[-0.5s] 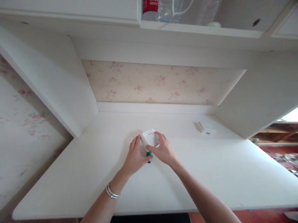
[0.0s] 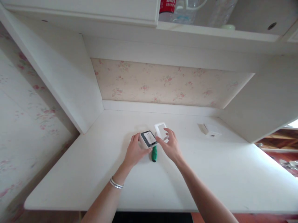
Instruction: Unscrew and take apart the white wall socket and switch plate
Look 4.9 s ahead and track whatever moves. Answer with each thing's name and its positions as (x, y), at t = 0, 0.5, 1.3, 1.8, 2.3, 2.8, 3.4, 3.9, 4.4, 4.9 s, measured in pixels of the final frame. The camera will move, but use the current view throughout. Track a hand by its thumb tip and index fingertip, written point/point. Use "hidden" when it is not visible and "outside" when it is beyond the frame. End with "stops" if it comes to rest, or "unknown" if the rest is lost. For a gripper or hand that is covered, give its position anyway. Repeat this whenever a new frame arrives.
green-handled screwdriver: (154, 151) (154, 151) (154, 151) (154, 151) (154, 151) (161, 139) (177, 141) (168, 118) (175, 119) (182, 119)
socket plate with dark rim: (149, 138) (149, 142) (150, 147) (150, 147) (150, 146) (150, 146) (153, 148) (153, 146) stops
white socket cover frame: (162, 131) (175, 143) (138, 128) (118, 123) (114, 121) stops
white socket back box: (146, 144) (148, 148) (151, 154) (151, 154) (151, 154) (152, 154) (154, 156) stops
right hand: (159, 138)/(164, 130) (173, 148)/(178, 141) (137, 132)/(142, 128) (115, 124)/(120, 123) (111, 122)/(117, 119) (161, 132)/(161, 131) (180, 145)/(182, 142) (170, 119)/(173, 120) stops

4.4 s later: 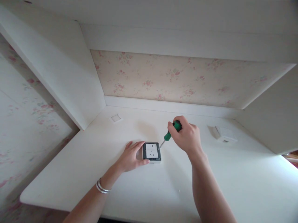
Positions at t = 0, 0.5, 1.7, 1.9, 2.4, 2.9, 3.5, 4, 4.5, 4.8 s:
green-handled screwdriver: (169, 134) (186, 137) (173, 136) hidden hidden hidden hidden hidden hidden hidden
right hand: (171, 124)/(173, 124) (171, 123)/(174, 124) (162, 132)/(162, 127) (160, 130)/(165, 128) (157, 129)/(164, 125) (155, 124)/(163, 124) (154, 129)/(159, 130) (157, 131)/(155, 125) stops

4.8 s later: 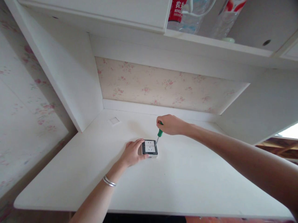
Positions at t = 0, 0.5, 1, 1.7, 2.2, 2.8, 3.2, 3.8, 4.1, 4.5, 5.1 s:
green-handled screwdriver: (160, 133) (160, 133) (160, 133) (160, 132) (161, 131) (151, 135) (150, 136) (150, 137) (146, 137) stops
right hand: (158, 127)/(158, 126) (159, 129)/(157, 126) (159, 132)/(156, 127) (158, 127)/(159, 126) (162, 125)/(160, 124) (154, 129)/(152, 129) (152, 130)/(151, 130) (147, 130)/(151, 131) (145, 133)/(144, 133) (151, 131)/(147, 133) (146, 130)/(143, 131)

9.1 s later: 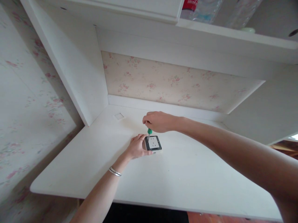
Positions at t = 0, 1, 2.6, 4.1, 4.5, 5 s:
socket plate with dark rim: (153, 143) (157, 144) (157, 130) (138, 118) stops
white socket back box: (154, 152) (155, 152) (153, 144) stops
left hand: (153, 153)/(149, 136) (152, 153)/(149, 137) (148, 139)/(144, 128) (134, 125)/(133, 123) (134, 126)/(133, 124) (134, 126)/(133, 126)

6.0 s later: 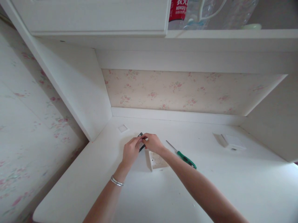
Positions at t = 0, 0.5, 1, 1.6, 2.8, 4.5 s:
green-handled screwdriver: (182, 155) (182, 155) (182, 155) (182, 155) (238, 139) (193, 153)
socket plate with dark rim: (142, 142) (142, 143) (138, 136) (139, 124) stops
white socket back box: (158, 160) (158, 160) (158, 160) (158, 160) (135, 129) (134, 130)
white switch plate with box: (233, 142) (233, 142) (233, 142) (233, 142) (232, 142) (172, 160)
left hand: (141, 140)/(144, 137) (140, 141)/(142, 139) (128, 133)/(128, 133) (124, 131)/(126, 128) (133, 136)/(136, 132) unknown
right hand: (143, 140)/(140, 140) (143, 141)/(142, 140) (144, 139)/(143, 137) (156, 135)/(154, 131) (228, 143)/(237, 149) (181, 156)/(179, 151)

